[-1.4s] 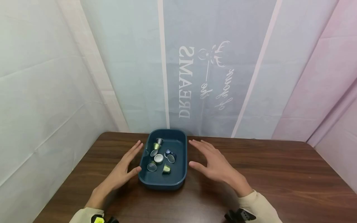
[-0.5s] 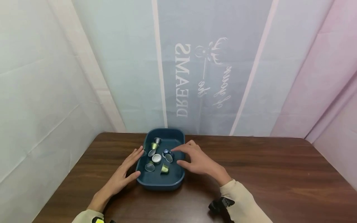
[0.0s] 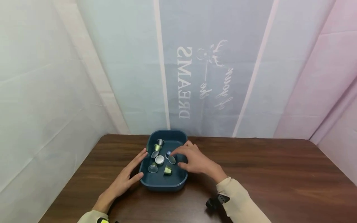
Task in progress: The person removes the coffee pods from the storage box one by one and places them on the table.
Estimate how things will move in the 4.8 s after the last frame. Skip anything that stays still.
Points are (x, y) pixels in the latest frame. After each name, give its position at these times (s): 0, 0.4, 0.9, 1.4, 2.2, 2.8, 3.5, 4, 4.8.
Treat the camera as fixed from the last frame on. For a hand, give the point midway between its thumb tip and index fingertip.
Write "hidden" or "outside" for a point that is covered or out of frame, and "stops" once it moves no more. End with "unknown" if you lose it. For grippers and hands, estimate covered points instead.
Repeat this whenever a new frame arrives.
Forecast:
dark blue coffee pod: (172, 159) (172, 159) (172, 159) (173, 159) (173, 161) (171, 156) (186, 146) (204, 149) (214, 155)
right hand: (176, 161) (175, 161) (174, 159) (174, 162) (175, 165) (173, 159) (189, 148) (208, 151) (217, 156)

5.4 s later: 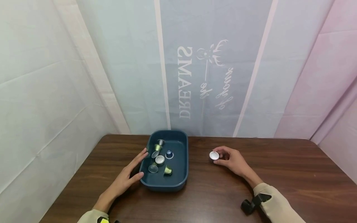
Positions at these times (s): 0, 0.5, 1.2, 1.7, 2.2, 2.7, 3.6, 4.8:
right hand: (218, 158) (217, 159) (217, 159) (218, 154) (190, 153) (173, 159) (166, 169) (166, 175)

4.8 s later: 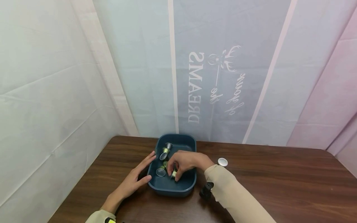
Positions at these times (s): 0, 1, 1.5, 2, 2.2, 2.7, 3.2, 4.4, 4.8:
green coffee pod: (174, 175) (169, 170) (171, 165) (181, 160) (187, 159) (208, 157) (225, 167) (226, 177) (226, 176)
right hand: (174, 180) (171, 174) (173, 169) (184, 164) (191, 163) (212, 161) (228, 171) (230, 182) (229, 181)

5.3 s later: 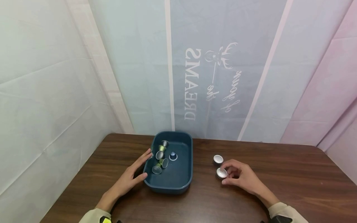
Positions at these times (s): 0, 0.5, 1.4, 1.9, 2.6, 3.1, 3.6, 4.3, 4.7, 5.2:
dark coffee pod: (160, 155) (160, 155) (160, 155) (160, 155) (160, 155) (161, 154) (163, 155) (163, 155) (161, 151) (170, 149)
right hand: (226, 177) (226, 168) (177, 151) (164, 149) (161, 152) (163, 154) (162, 157) (163, 159) (160, 155) (169, 151)

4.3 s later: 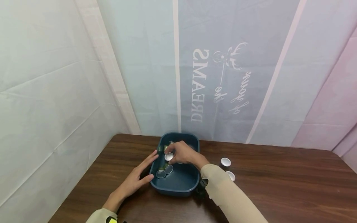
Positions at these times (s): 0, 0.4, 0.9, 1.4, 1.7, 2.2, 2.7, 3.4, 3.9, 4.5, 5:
dark coffee pod: (169, 157) (167, 153) (176, 150) (186, 150) (195, 150) (215, 148) (235, 151) (241, 163) stops
right hand: (169, 160) (167, 156) (175, 153) (185, 154) (194, 153) (215, 150) (236, 153) (242, 164) (242, 166) (242, 166) (245, 162)

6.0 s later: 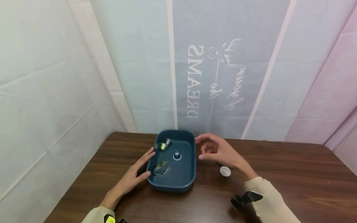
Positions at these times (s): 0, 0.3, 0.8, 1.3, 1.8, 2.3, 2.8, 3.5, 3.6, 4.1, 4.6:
green coffee pod: (166, 165) (166, 165) (166, 165) (166, 165) (165, 165) (165, 169) (164, 173) (164, 170) (164, 170) (164, 164) (170, 161)
right hand: (201, 150) (190, 151) (176, 158) (167, 163) (166, 168) (166, 172) (164, 173) (164, 171) (164, 170) (165, 163) (172, 159)

